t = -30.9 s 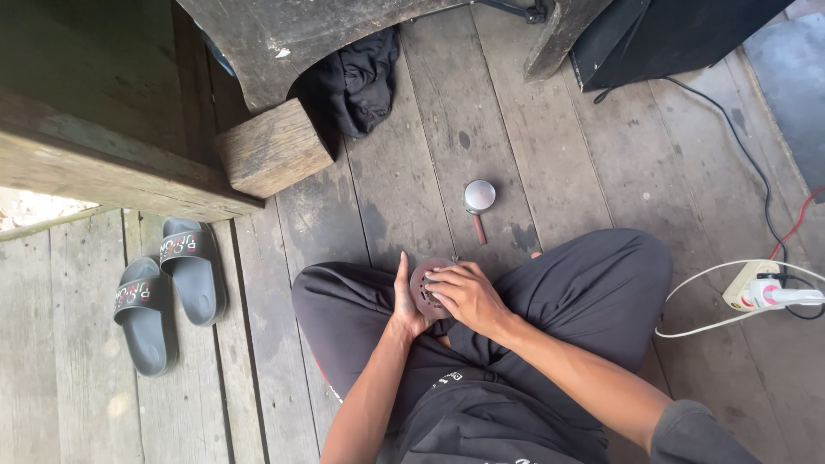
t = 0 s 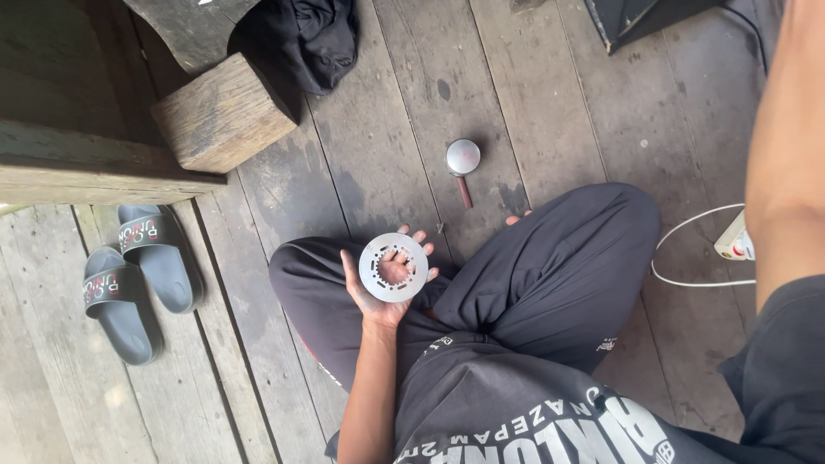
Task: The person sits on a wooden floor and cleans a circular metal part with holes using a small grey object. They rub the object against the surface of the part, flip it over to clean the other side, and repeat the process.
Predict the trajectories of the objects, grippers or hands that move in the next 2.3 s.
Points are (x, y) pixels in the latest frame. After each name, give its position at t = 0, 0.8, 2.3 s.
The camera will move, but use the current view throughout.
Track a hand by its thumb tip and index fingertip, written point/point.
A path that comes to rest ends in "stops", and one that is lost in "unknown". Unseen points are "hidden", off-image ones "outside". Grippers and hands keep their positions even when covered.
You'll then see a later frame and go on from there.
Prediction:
circular metal part with holes: (393, 267) (401, 265) (417, 270)
left hand: (337, 250)/(404, 223) (345, 248)/(412, 221) (395, 239)/(434, 239)

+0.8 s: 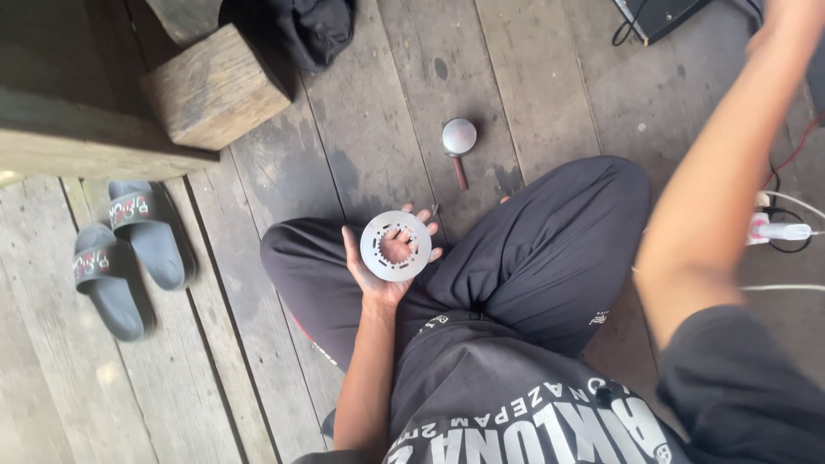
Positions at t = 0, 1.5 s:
circular metal part with holes: (396, 246) (412, 252)
left hand: (340, 228)/(408, 203) (390, 220)/(429, 222)
right hand: outside (403, 254)/(406, 224)

